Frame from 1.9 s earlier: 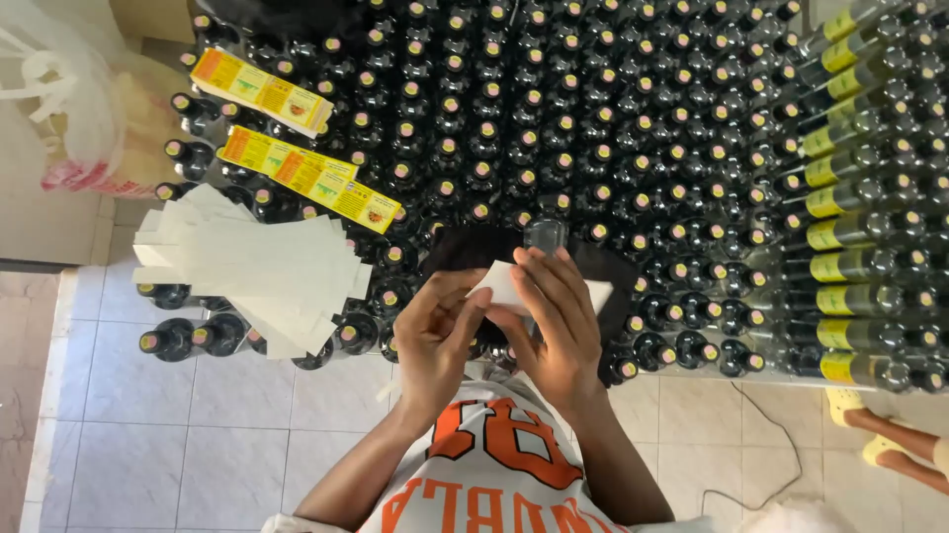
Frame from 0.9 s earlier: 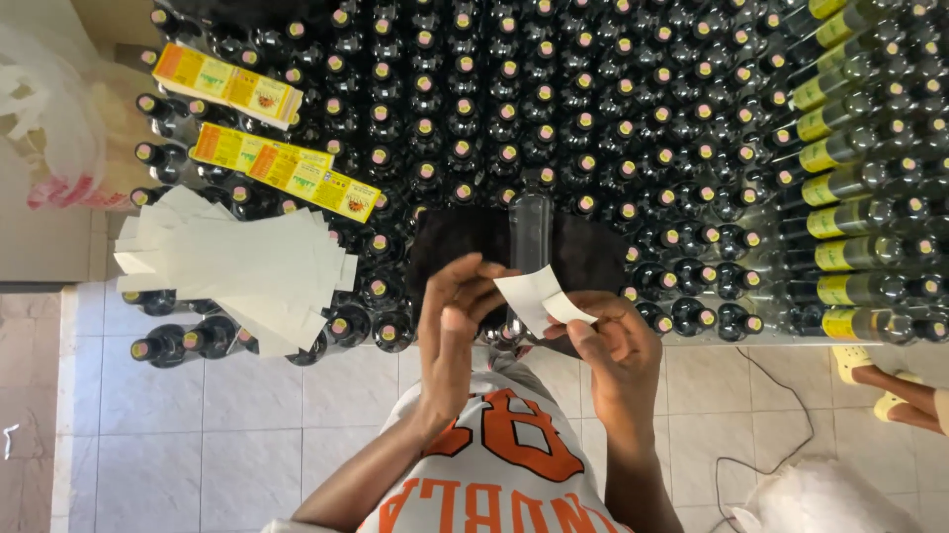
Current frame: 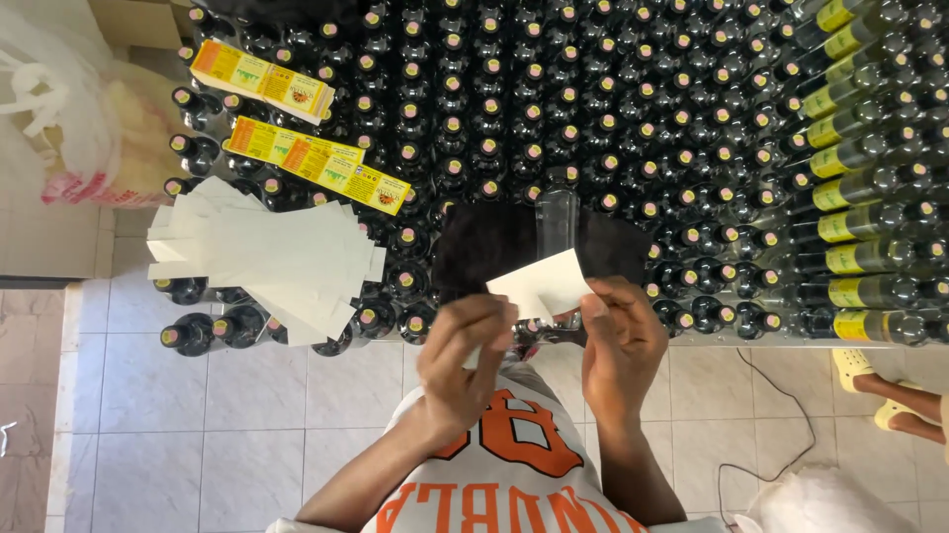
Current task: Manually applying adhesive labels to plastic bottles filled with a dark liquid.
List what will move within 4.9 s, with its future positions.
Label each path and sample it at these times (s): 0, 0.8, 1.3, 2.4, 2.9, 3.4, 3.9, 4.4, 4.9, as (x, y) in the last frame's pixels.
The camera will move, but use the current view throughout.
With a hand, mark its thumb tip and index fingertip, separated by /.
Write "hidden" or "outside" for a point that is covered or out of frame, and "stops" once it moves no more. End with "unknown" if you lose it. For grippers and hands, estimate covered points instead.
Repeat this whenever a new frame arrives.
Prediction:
yellow adhesive label: (543, 286) (476, 269) (683, 308) (570, 275) (573, 251) stops
white label backing strip: (531, 287) (338, 260) (255, 250) (255, 250) (255, 250) (255, 250) hidden hidden hidden
left hand: (515, 326)/(515, 318) (249, 253)/(284, 236) (309, 248)/(312, 238) (540, 255)/(530, 263) (546, 234)/(537, 237) stops
right hand: (591, 297)/(586, 290) (541, 290)/(533, 281) (699, 354)/(708, 344) (590, 275)/(595, 279) (590, 246)/(591, 244) stops

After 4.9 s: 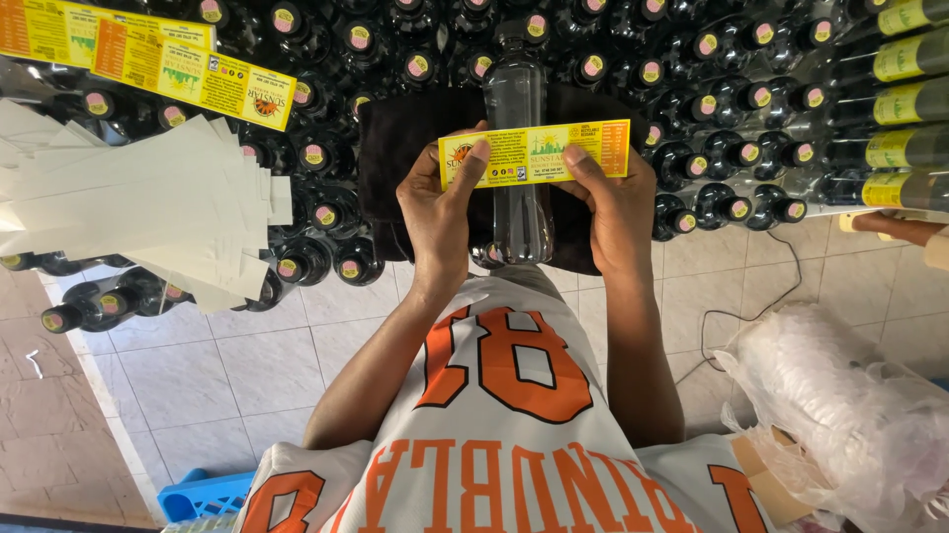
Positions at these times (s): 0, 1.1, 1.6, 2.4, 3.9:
clear plastic bottle with black cap: (517, 130) (597, 108) (628, 110) (567, 193) (627, 136)
yellow adhesive label: (534, 154) (580, 182) (615, 179) (593, 257) (655, 193)
left hand: (492, 142)/(486, 149) (556, 170)/(534, 175) (558, 234)/(534, 207) (514, 261)/(543, 133) (672, 210)/(598, 89)
right hand: (565, 150)/(572, 143) (503, 252)/(545, 150) (531, 225)/(570, 164) (544, 227)/(609, 182) (598, 243)/(730, 162)

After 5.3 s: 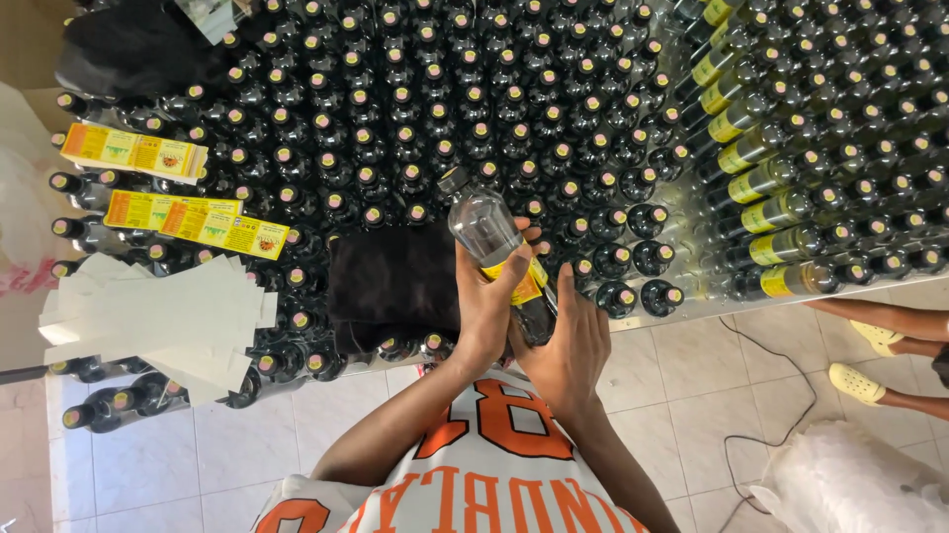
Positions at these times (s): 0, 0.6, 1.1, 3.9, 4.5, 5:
clear plastic bottle with black cap: (500, 252) (523, 251) (600, 235) hidden hidden hidden
clear plastic bottle with black cap: (666, 163) (666, 163) (666, 163) (673, 163) (757, 227) (459, 284)
yellow adhesive label: (519, 277) (543, 268) (598, 261) hidden hidden hidden
left hand: (526, 247)/(498, 213) (566, 241)/(540, 226) (630, 281)/(600, 250) (773, 367)/(814, 322) (546, 412)/(548, 409) (391, 410)/(434, 386)
right hand: (509, 307)/(566, 265) (544, 292)/(599, 258) (581, 340)/(620, 251) (645, 185)/(672, 148) (778, 219)/(780, 196) (449, 265)/(479, 241)

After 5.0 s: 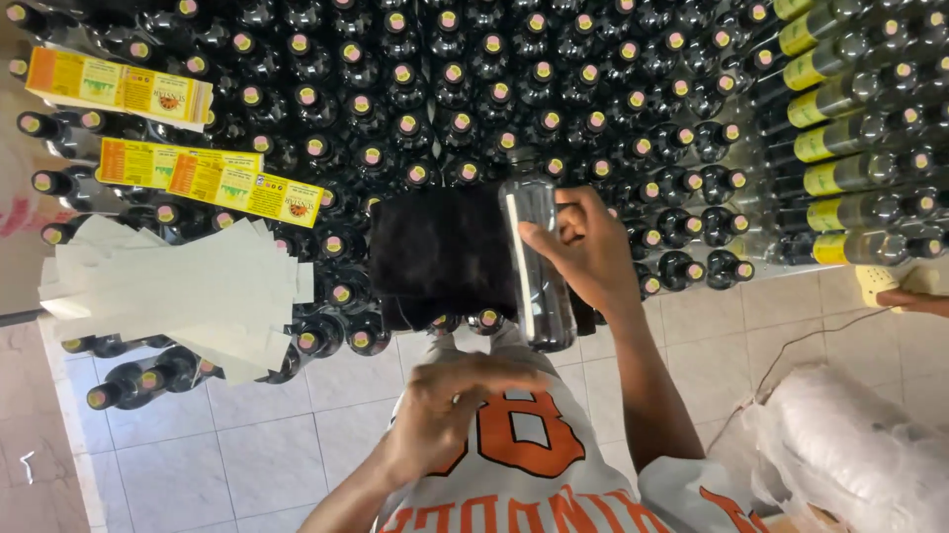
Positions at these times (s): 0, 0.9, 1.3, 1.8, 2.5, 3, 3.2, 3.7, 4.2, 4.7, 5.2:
clear plastic bottle with black cap: (537, 252) (498, 241) (499, 241) (499, 241) (499, 241) (499, 241) (496, 234) stops
yellow adhesive label: (248, 190) (248, 190) (248, 190) (248, 190) (248, 190) (248, 190) (248, 190) (248, 190) (248, 190) (250, 192) (218, 179)
folded black cloth: (472, 255) (469, 255) (478, 256) (493, 260) (496, 261) (485, 255) stops
left hand: (479, 395)/(537, 377) (415, 257)/(368, 229) (414, 252)/(393, 243) (441, 220)/(422, 216) (410, 249)/(395, 224) (392, 273)/(403, 258) (459, 284)/(459, 243) (474, 280)/(463, 229) (471, 275)/(470, 230) (320, 226)/(299, 200) (252, 223)/(248, 208)
right hand: (529, 230)/(553, 199) (484, 210)/(520, 191) (543, 208)/(573, 182) (543, 242)/(551, 226) (607, 260)/(592, 226) (559, 251)/(585, 225) (472, 273)/(524, 203) (492, 256)/(523, 217) (508, 248)/(526, 218) (582, 257)/(584, 243) (580, 267)/(581, 250)

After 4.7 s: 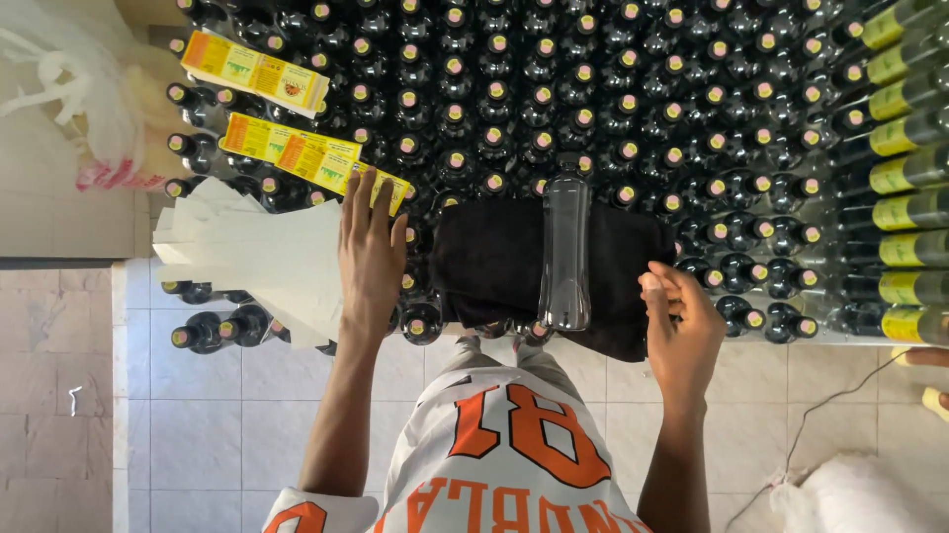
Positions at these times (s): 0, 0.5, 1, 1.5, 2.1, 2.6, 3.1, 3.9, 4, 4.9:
yellow adhesive label: (344, 173) (321, 159) (603, 264) (641, 303) (592, 317) (586, 350) (566, 356) (632, 318) (675, 326) (503, 294)
white label backing strip: hidden hidden (560, 254) (614, 290) (573, 298) (573, 319) (538, 336) (267, 259) stops
left hand: (403, 212)/(390, 185) (348, 199)/(348, 185) (550, 277)/(547, 262) (617, 292)/(618, 275) (568, 282)/(537, 240) (571, 332)/(564, 320) (528, 364)/(562, 328) (174, 257)/(173, 239) (178, 257)/(154, 239) (445, 294)/(439, 273)
right hand: (649, 278)/(652, 266) (646, 288)/(650, 270) (545, 288)/(576, 253) (618, 290)/(624, 274) (693, 326)/(678, 306) (641, 330)/(628, 332) (544, 359)/(532, 354) (694, 340)/(684, 329) (734, 349)/(714, 351) (617, 314)/(609, 304)

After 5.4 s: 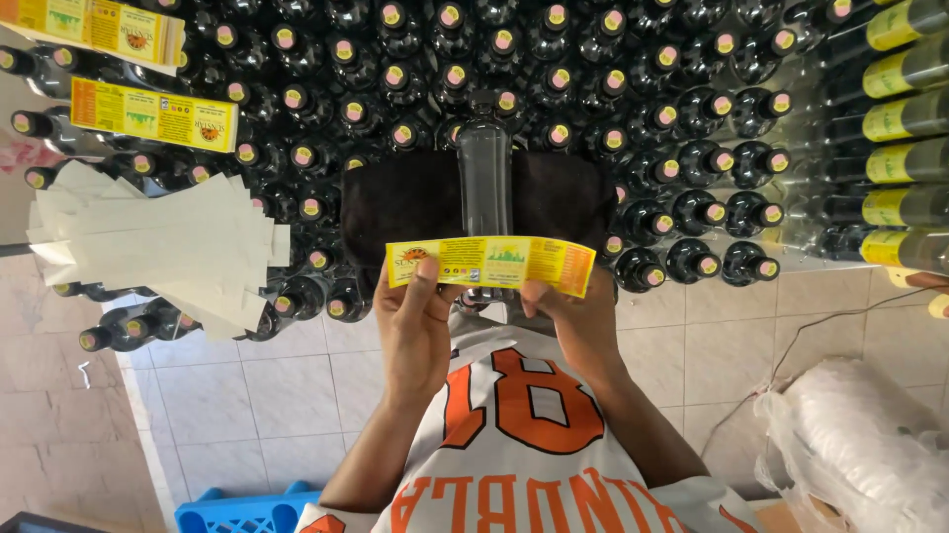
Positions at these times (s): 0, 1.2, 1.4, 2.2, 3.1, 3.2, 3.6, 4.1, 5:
yellow adhesive label: (491, 264) (500, 207) (499, 209) (498, 198) (498, 196) (497, 197) (497, 198) (491, 196) (488, 191)
left hand: (427, 263)/(424, 247) (446, 200)/(437, 218) (442, 197)/(433, 216) (442, 193)/(430, 213) (443, 194)/(434, 209) (444, 196)/(436, 210) (438, 194)/(432, 211) (432, 190)/(421, 205) (429, 191)/(418, 210)
right hand: (517, 281)/(521, 278) (519, 205)/(528, 200) (518, 207)/(529, 203) (515, 192)/(526, 195) (524, 187)/(522, 193) (525, 188)/(523, 194) (514, 188)/(521, 193) (511, 187)/(527, 194) (512, 184)/(529, 192)

